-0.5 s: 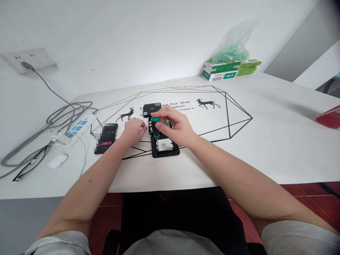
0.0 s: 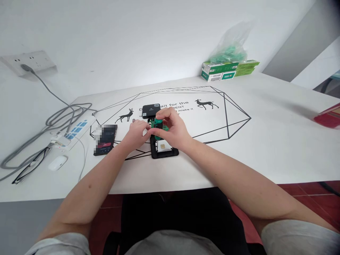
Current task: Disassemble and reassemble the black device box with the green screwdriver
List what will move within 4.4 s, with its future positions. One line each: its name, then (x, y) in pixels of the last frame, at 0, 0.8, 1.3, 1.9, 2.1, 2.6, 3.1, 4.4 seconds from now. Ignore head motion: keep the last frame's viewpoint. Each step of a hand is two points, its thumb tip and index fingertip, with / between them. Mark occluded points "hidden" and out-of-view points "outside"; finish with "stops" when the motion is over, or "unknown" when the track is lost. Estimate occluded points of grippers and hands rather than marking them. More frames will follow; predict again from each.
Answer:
green and black screwdriver: (158, 126) (165, 110) (166, 111) (167, 111) (165, 114) (168, 123) (171, 121) (173, 121)
left hand: (149, 131)/(148, 133) (157, 138)/(155, 140) (161, 139)/(160, 142) (165, 138)/(162, 142) (167, 140)/(164, 144) (169, 143)/(169, 146) (157, 135)/(162, 135) (157, 140)/(157, 128)
right hand: (148, 132)/(158, 120) (160, 114)/(165, 98) (162, 116)/(162, 100) (163, 115)/(163, 99) (163, 119)/(161, 105) (166, 123)/(166, 115) (164, 122)/(169, 113) (161, 120)/(172, 114)

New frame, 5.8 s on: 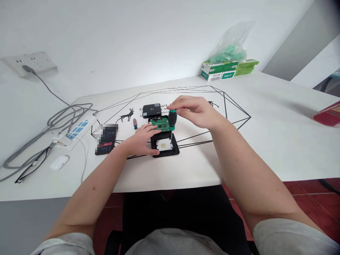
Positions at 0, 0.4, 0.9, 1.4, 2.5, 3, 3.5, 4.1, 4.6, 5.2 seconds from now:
green and black screwdriver: (172, 120) (172, 122) (178, 121) (182, 110) hidden hidden hidden hidden hidden (189, 118)
black device cover with label and metal plate: (165, 145) (165, 145) (165, 146) (165, 145) (159, 123) (158, 113) (160, 114) (158, 122) (160, 124) (160, 125)
left hand: (159, 154)/(162, 132) (159, 155)/(164, 135) (162, 159)/(161, 146) (162, 152)/(159, 146) (153, 126)/(151, 123) (152, 117)/(150, 112) (147, 111)/(149, 118) (152, 120)/(150, 117) (152, 130)/(152, 123) (152, 131)/(152, 124)
right hand: (173, 113)/(168, 112) (163, 122)/(176, 115) (160, 117)/(178, 112) (176, 105)/(179, 99) (162, 122)/(166, 120) (163, 110)/(164, 108) (164, 113)/(167, 101) (161, 134)/(158, 114) (164, 134)/(158, 117) (161, 131)/(157, 117)

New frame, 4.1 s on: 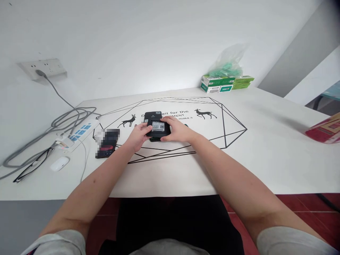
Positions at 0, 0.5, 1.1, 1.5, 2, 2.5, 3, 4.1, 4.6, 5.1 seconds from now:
black device cover with label and metal plate: (159, 129) (160, 131) (160, 132) (160, 132) (161, 138) stops
black device case with green circuit board: (160, 138) (160, 138) (160, 138) (160, 138) (162, 146) stops
left hand: (153, 127)/(151, 124) (153, 136)/(153, 130) (153, 137)/(153, 131) (149, 135)/(151, 129) (144, 129)/(144, 131) (151, 132)/(153, 133) (152, 132)/(154, 135) (143, 127)/(144, 130) stops
right hand: (161, 141)/(159, 121) (163, 141)/(159, 124) (161, 138)/(158, 124) (161, 139)/(158, 125) (165, 147)/(160, 132) stops

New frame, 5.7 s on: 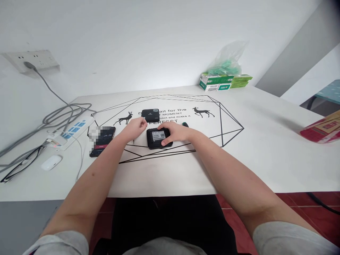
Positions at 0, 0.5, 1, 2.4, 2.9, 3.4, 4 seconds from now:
green and black screwdriver: (186, 125) (186, 125) (186, 125) hidden hidden (188, 132) (171, 115)
left hand: (145, 125)/(145, 127) (151, 138)/(151, 137) (154, 131)/(151, 129) (143, 125)/(144, 129) (152, 139)/(150, 142) (154, 141)/(152, 144) (152, 150)/(154, 132)
right hand: (161, 145)/(156, 130) (161, 145)/(156, 130) (154, 134)/(155, 136) (169, 130)/(167, 134) (168, 131)/(167, 136) (177, 122)/(178, 121) (171, 113)/(170, 101)

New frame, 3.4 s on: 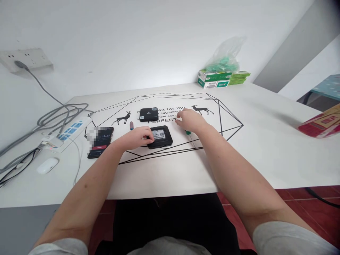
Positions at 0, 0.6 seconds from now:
green and black screwdriver: (188, 130) (171, 113)
left hand: (153, 141)/(152, 144) (152, 150)/(153, 131)
right hand: (176, 121)/(177, 119) (170, 112)/(169, 99)

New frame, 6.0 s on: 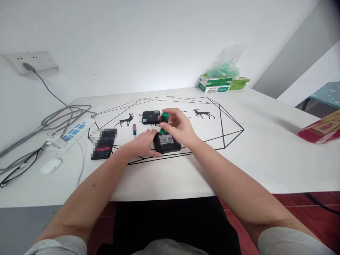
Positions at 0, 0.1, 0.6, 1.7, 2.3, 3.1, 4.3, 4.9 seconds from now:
green and black screwdriver: (164, 123) (168, 117) (158, 117) stops
right hand: (160, 124)/(162, 111) (163, 117)/(167, 105) (153, 117)/(155, 106) (154, 112)/(158, 108) (155, 112)/(153, 108) (154, 113)/(157, 109) (155, 112)/(158, 107) (155, 111)/(152, 108)

